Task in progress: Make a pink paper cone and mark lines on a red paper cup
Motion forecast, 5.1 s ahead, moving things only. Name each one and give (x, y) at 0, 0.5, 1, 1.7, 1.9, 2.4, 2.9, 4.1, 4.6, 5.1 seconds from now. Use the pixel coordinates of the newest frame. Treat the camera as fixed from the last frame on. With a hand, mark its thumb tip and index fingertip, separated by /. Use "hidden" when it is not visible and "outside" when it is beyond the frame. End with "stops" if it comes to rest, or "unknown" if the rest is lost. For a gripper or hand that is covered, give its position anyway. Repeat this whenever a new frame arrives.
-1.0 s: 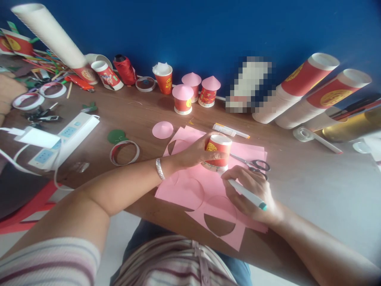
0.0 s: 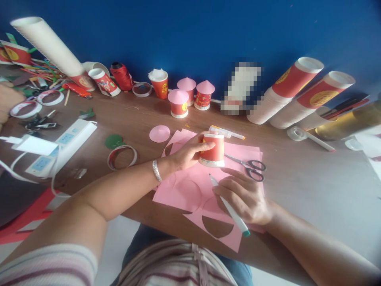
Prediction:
white marker with teal end: (230, 207) (227, 208) (226, 205) (226, 206) (224, 205) (224, 205) (245, 159) (242, 157) (237, 155) (233, 153)
left hand: (216, 143)/(219, 136) (222, 148)/(220, 141) (216, 145)/(219, 138) (217, 143)/(222, 140) (216, 144)/(221, 139) (214, 143)/(222, 139) (209, 138)/(217, 136) (215, 144)/(219, 142) (210, 140)/(217, 137) (212, 145)/(220, 136)
right hand: (220, 192)/(214, 195) (218, 194)/(211, 197) (218, 192)/(211, 195) (218, 194)/(211, 195) (217, 194)/(211, 196) (217, 195)/(210, 195) (219, 171)/(238, 144) (218, 169)/(241, 140) (221, 160)/(229, 145) (221, 159)/(227, 144)

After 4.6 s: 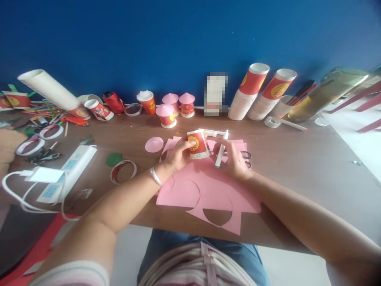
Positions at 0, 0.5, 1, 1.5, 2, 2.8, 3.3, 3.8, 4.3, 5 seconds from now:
red paper cup with gold emblem: (198, 145) (199, 148) (196, 148) (201, 155) (205, 162) stops
white marker with teal end: (221, 149) (219, 149) (224, 147) (223, 147) (225, 144) (231, 145) (235, 143) (231, 142) (223, 141) (222, 142)
teal marker cap: hidden hidden hidden hidden (197, 140) (202, 142) (203, 140) (203, 137) (203, 139) (206, 141)
left hand: (195, 141)/(202, 137) (197, 144)/(204, 136) (194, 146)/(200, 135) (199, 160)/(208, 140) (196, 147)/(199, 139) (198, 141)/(196, 136) (200, 142)/(198, 138) (201, 141)/(202, 142) (199, 140)/(199, 142) (205, 141)/(205, 142)
right hand: (210, 157)/(213, 142) (211, 156)/(212, 142) (222, 149)/(217, 142) (225, 148)/(217, 141) (224, 146)/(219, 137) (223, 140)/(218, 138) (228, 137)/(226, 133) (226, 141)/(223, 141) (224, 144)/(220, 142) (223, 141)/(219, 142)

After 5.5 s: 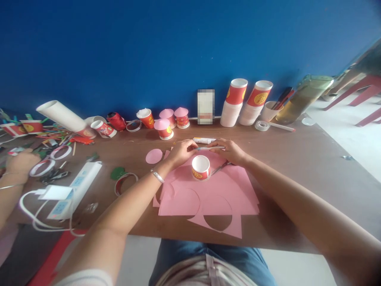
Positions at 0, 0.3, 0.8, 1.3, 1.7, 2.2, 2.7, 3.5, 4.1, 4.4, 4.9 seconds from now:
white marker with orange end: (206, 139) (206, 139) (206, 136) (206, 139) (208, 134) (212, 142) (218, 137) (218, 140) (220, 138) (232, 123) hidden
orange marker cap: hidden hidden (198, 136) (197, 138) (198, 133) (197, 148) (195, 150) (191, 155) stops
left hand: (197, 150)/(197, 149) (188, 155)/(192, 147) (185, 160)/(190, 159) (188, 153)/(189, 156) (187, 148)/(188, 149) (199, 149)/(200, 147) (193, 157)/(197, 158) (184, 164)/(192, 149) (205, 164)/(204, 153) (211, 177)/(209, 165) (207, 170)/(208, 162)
right hand: (211, 149)/(208, 148) (216, 143)/(212, 145) (216, 138)/(215, 140) (216, 142)/(214, 141) (218, 138)/(215, 138) (213, 140)/(213, 143) (226, 129)/(222, 135) (222, 134)/(226, 140) (223, 133)/(222, 138) (222, 122)/(218, 125) (214, 123)/(209, 103)

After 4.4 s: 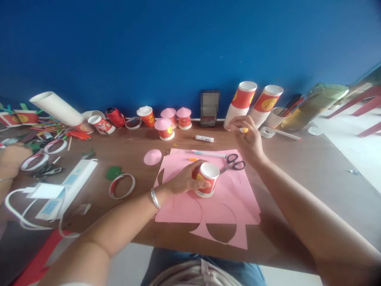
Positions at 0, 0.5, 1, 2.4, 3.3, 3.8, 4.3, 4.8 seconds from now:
red paper cup with gold emblem: (207, 180) (204, 177) (203, 176) (198, 167) (198, 168) stops
white marker with orange end: (238, 130) hidden hidden (238, 153) (237, 161) (235, 162) stops
left hand: (212, 187)/(210, 172) (208, 178)/(209, 168) (206, 176)/(208, 167) (194, 159)/(202, 161) stops
right hand: (228, 127)/(222, 129) (217, 126)/(213, 105) unknown

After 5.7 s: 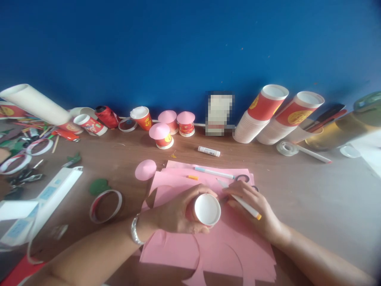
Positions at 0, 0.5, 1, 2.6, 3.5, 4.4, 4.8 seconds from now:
red paper cup with gold emblem: (204, 211) (201, 202) (197, 192) (195, 197) hidden (198, 195) (198, 196)
white marker with orange end: (242, 202) (245, 205) (257, 218) (230, 251) (233, 260) (231, 270) (229, 269)
left hand: (208, 236)/(214, 202) (202, 208)/(205, 196) (194, 186)/(204, 179) (199, 195)/(202, 188) unknown
right hand: (232, 201)/(223, 194) (235, 202)/(227, 196) (238, 209)/(229, 204) (215, 232)/(204, 230) (212, 236)/(209, 242) (212, 232)/(206, 243) (210, 233)/(204, 243)

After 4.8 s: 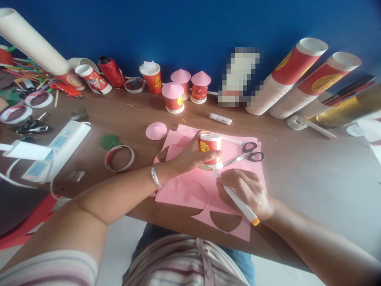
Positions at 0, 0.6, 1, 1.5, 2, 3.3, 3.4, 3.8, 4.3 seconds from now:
white marker with orange end: (238, 200) (241, 201) (243, 207) (242, 202) (240, 200) (240, 200) (240, 200) (243, 206) (239, 203)
left hand: (222, 155)/(212, 142) (222, 156)/(212, 141) (221, 155)/(212, 142) (221, 150)/(215, 143) (222, 151)/(215, 143) (221, 152)/(213, 145) (221, 153)/(213, 145) (221, 150)/(214, 146) (212, 142)/(215, 143)

